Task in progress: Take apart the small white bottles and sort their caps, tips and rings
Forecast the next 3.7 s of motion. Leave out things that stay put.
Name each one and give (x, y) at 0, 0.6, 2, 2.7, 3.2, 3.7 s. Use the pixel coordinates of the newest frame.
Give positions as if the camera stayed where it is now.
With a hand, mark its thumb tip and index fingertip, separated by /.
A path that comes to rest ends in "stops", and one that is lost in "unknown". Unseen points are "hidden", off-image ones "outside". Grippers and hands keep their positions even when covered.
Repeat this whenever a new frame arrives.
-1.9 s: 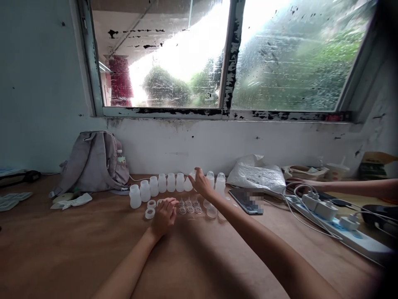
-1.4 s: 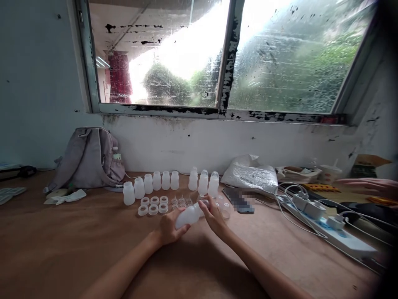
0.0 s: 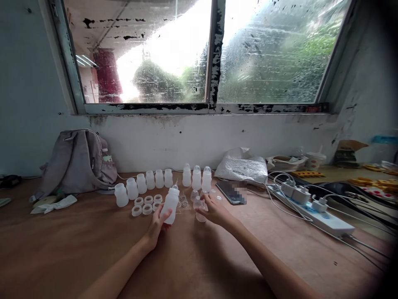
small white bottle body: (170, 208) (182, 233) (174, 224) (173, 208) (174, 184) (176, 178)
white screw ring: (174, 193) (193, 216) (188, 210) (185, 226) stops
clear silicone bottle tip: (176, 184) hidden (194, 205) (185, 222) stops
left hand: (171, 210)/(172, 207) (180, 222)/(192, 234) (171, 216)/(183, 226) (175, 213)/(173, 206) (166, 205)/(166, 198) (175, 216)/(177, 215)
right hand: (197, 207)/(199, 201) (190, 204)/(194, 213) (195, 199)/(197, 205) (183, 215)/(183, 209) (181, 179)/(181, 178) (176, 173)/(177, 172)

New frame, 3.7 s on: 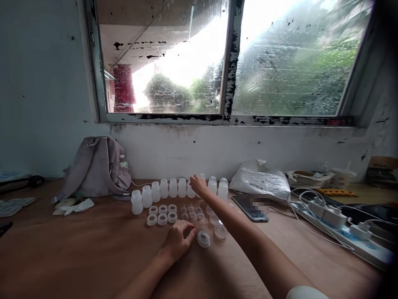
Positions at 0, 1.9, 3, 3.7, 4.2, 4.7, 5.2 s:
white screw ring: (204, 240) (204, 240) (167, 237) (154, 224) (154, 226) (155, 230) (155, 230)
clear silicone bottle tip: (204, 237) (204, 237) (188, 231) (186, 225) stops
left hand: (195, 230)/(197, 229) (214, 206)/(213, 203) (170, 241)/(172, 233) (160, 224)/(158, 209) (162, 226)/(158, 209) (162, 229)/(162, 210) (163, 229)/(164, 218)
right hand: (191, 183)/(192, 182) (226, 196)/(225, 199) (189, 234)/(187, 225) (190, 225)/(189, 222) (191, 228)/(187, 225) (190, 227)/(186, 223) (199, 205)/(195, 204)

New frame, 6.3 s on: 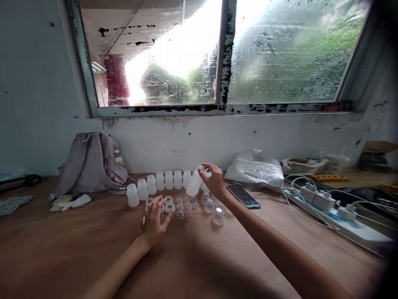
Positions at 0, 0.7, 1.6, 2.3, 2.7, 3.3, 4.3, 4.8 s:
small white bottle body: (194, 185) (191, 225) (184, 221) (170, 229) (167, 217) (170, 210) (194, 232) (183, 230)
clear domed bottle cap: (201, 170) (201, 211) (201, 215) (198, 215) (224, 195) hidden (229, 216) (229, 216)
white screw ring: (198, 175) (198, 216) (195, 218) (188, 220) (177, 204) (174, 195) (200, 220) (195, 210)
clear silicone bottle tip: hidden hidden hidden (195, 217) (182, 199) (176, 189) (190, 198) (199, 204)
left hand: (169, 214)/(168, 201) (196, 230)/(193, 216) (189, 231)/(188, 210) (173, 214)/(177, 232) (166, 203)/(180, 215) (167, 201)/(179, 202) (202, 236)/(201, 232) (186, 222)/(198, 228)
right hand: (200, 170)/(201, 166) (197, 212)/(196, 206) (200, 223)/(198, 214) (203, 223)/(196, 211) (224, 195)/(223, 191) unknown

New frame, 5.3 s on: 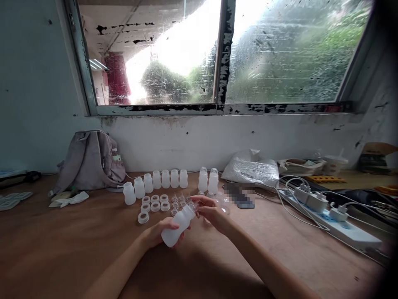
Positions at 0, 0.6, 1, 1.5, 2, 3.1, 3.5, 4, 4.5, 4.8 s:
small white bottle body: (175, 229) (176, 233) (177, 223) (171, 208) (186, 201) (191, 181) stops
white screw ring: (188, 213) (189, 214) (193, 208) (181, 233) (181, 235) (179, 233) (175, 235) (172, 230) stops
clear silicone bottle tip: (193, 207) (194, 208) (197, 204) (181, 229) (181, 232) (180, 230) (177, 233) (177, 230) stops
left hand: (179, 224)/(188, 229) (183, 226)/(190, 233) (180, 217)/(187, 221) (174, 210)/(173, 202) (181, 219)/(178, 201) (184, 240)/(182, 229) (182, 243)/(180, 234) (175, 234)/(176, 225) stops
right hand: (196, 206)/(193, 201) (196, 206)/(194, 207) (198, 201)/(197, 203) (183, 226)/(180, 215) (196, 196)/(194, 196) (178, 205)/(180, 208) (177, 234)/(179, 232) (178, 233)/(176, 227) (180, 232)/(178, 227) (181, 232)/(178, 227)

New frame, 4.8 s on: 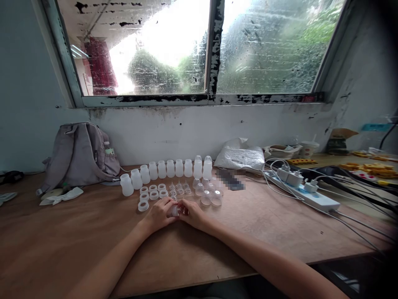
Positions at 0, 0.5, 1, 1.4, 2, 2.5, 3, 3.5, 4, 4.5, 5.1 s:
small white bottle body: (198, 170) (198, 170) (198, 170) (198, 170) (198, 170) (198, 170) (197, 170) (173, 201) (173, 202) (173, 202) (172, 206)
clear domed bottle cap: (198, 159) (198, 159) (198, 159) (198, 159) (198, 159) (198, 159) (197, 159) (184, 188) (215, 170) (224, 196) (224, 196)
white screw ring: (174, 211) (175, 212) (163, 204) (154, 204) stops
white screw ring: (198, 163) (198, 163) (198, 163) (198, 163) (198, 163) (198, 163) (197, 163) (180, 193) (178, 191) (178, 190) (179, 199)
clear silicone bottle tip: (178, 210) (180, 212) (185, 198) (181, 196) (181, 197) (181, 197) (181, 197) hidden hidden hidden hidden
left hand: (178, 218)/(179, 205) (179, 220)/(178, 207) (166, 208)/(166, 201) (158, 205)/(158, 198) (165, 208)/(169, 204) (172, 212)/(175, 213) (171, 210)/(176, 207) (177, 209)/(171, 192) (176, 207)/(178, 199) (176, 206)/(177, 198) (174, 212)/(173, 200)
right hand: (182, 214)/(179, 210) (182, 215)/(180, 210) (186, 199)/(184, 195) (185, 196)/(179, 192) (183, 196)/(181, 192) (187, 181)/(184, 175) (195, 161)/(196, 155) (183, 189)/(182, 184) (217, 167)/(218, 163) (220, 193)/(222, 182) (181, 194)/(177, 192)

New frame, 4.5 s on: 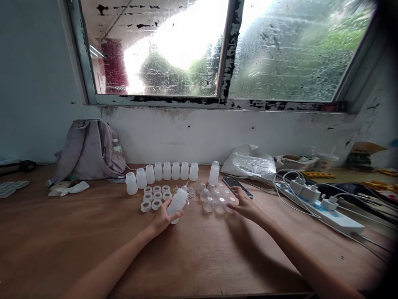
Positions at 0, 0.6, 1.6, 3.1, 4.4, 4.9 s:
small white bottle body: (177, 205) (176, 209) (166, 217) (163, 217) (179, 202) (205, 169)
white screw ring: (183, 194) (184, 203) (182, 207) (183, 207) (183, 221) (183, 221)
clear silicone bottle tip: (187, 187) hidden (190, 203) (191, 203) (183, 219) (183, 219)
left hand: (180, 210)/(182, 202) (178, 216)/(177, 204) (167, 207)/(174, 224) (166, 204)/(170, 227) (179, 209)/(177, 194) (184, 224)/(187, 213)
right hand: (227, 201)/(230, 190) (186, 198)/(182, 196) (188, 212)/(183, 198) (193, 202)/(190, 201) (188, 201)/(186, 192) (208, 167)/(207, 165)

